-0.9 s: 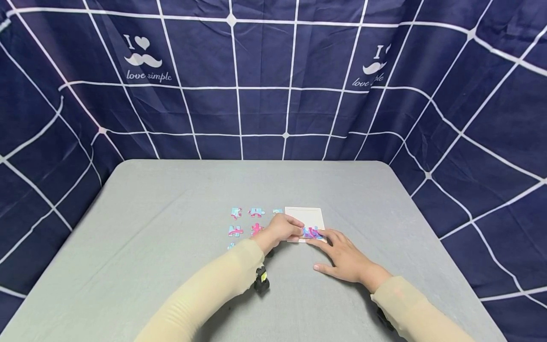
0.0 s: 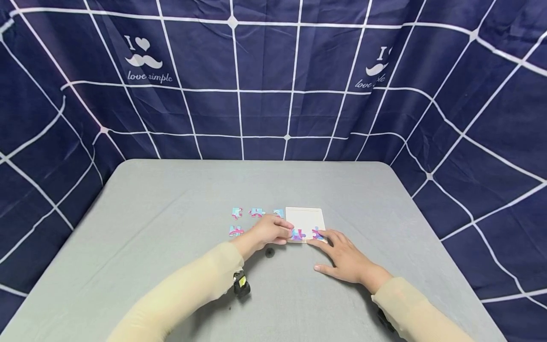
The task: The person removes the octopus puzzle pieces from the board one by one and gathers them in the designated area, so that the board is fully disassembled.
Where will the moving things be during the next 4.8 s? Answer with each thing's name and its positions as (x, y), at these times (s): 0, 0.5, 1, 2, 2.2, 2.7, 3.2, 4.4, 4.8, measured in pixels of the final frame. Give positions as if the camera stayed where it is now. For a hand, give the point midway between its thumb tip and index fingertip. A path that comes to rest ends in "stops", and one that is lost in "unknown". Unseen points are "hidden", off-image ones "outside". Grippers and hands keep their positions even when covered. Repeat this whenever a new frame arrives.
blue and pink puzzle edge piece: (297, 235) (282, 236) (269, 242) (258, 250) (258, 249) (259, 251) (259, 251) (259, 251) hidden
left hand: (301, 234) (286, 235) (273, 241) (263, 248) (261, 247) (256, 243) (265, 240) (303, 230) (312, 229)

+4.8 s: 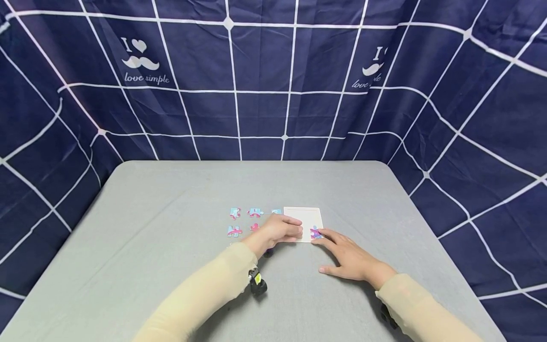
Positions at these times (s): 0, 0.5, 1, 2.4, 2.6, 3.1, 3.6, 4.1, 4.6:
purple and blue puzzle corner piece: (315, 233) (315, 233) (315, 233) (316, 232) (316, 232) (316, 230) (309, 229) (298, 232) (288, 241)
left hand: (310, 229) (316, 228) (318, 227) (322, 230) (323, 232) (322, 230) (315, 228) (304, 231) (293, 240)

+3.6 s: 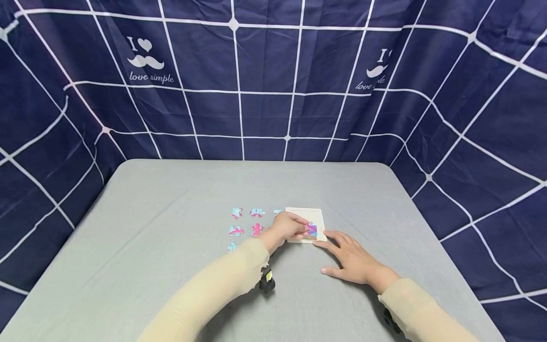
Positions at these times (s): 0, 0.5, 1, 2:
purple and blue puzzle corner piece: (311, 230) (300, 233) (290, 242) (282, 254)
left hand: (318, 229) (306, 232) (296, 241) (287, 251)

